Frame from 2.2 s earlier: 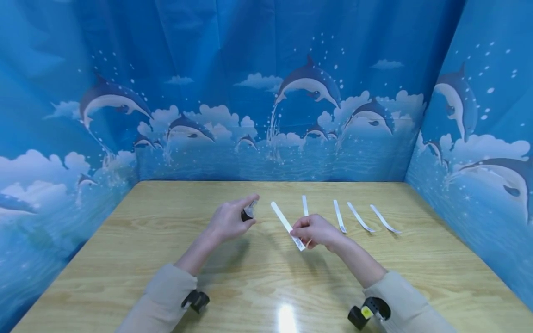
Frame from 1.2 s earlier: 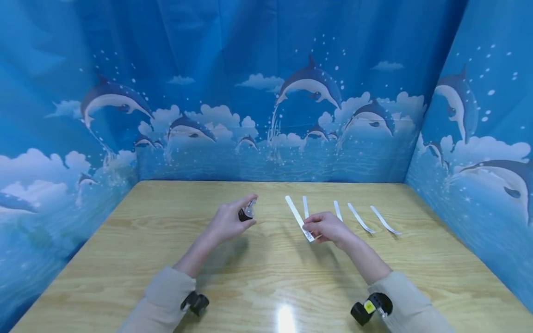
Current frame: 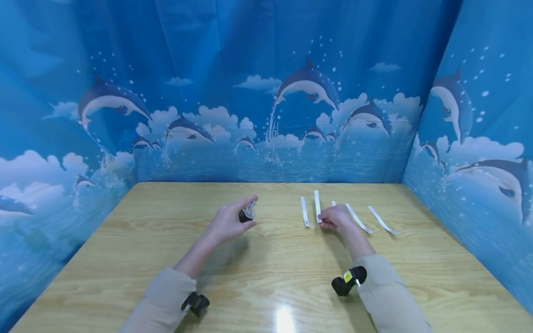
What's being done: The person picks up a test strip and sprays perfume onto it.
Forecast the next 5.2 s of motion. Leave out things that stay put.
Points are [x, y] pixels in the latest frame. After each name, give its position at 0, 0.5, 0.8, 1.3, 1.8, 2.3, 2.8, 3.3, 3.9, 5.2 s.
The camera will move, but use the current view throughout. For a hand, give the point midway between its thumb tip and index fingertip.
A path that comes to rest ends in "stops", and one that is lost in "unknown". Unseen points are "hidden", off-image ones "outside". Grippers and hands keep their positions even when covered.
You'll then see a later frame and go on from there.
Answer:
right hand: [319, 217] [319, 221] [320, 222] [321, 220] [316, 212] [305, 211] [307, 216] [307, 219] stops

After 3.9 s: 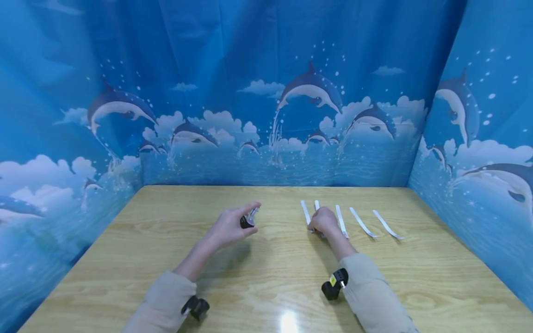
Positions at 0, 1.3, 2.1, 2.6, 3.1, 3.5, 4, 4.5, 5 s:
white paper test strip: [306, 215] [306, 212] [306, 204] [302, 205] [298, 215] [290, 222] [286, 227] stops
right hand: [310, 227] [311, 223] [310, 216] [307, 217] [302, 225] [295, 232] [291, 237] stops

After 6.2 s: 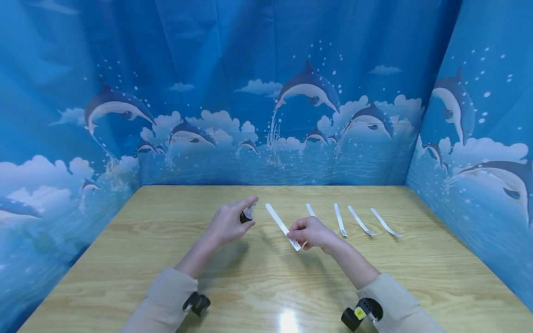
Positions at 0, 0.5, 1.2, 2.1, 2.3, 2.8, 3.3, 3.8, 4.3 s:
small glass perfume bottle: [247, 215] [248, 215] [246, 214] [241, 207] [237, 204] [227, 204] [218, 202] [217, 212] [207, 217]
white paper test strip: [283, 227] [283, 227] [283, 227] [287, 226] [289, 224] [292, 213] [288, 202] [286, 208] [289, 216]
left hand: [256, 211] [257, 212] [255, 211] [249, 203] [243, 198] [231, 203] [222, 201] [218, 208] [208, 212]
right hand: [288, 237] [287, 237] [287, 237] [291, 235] [292, 234] [295, 223] [290, 211] [288, 217] [291, 223]

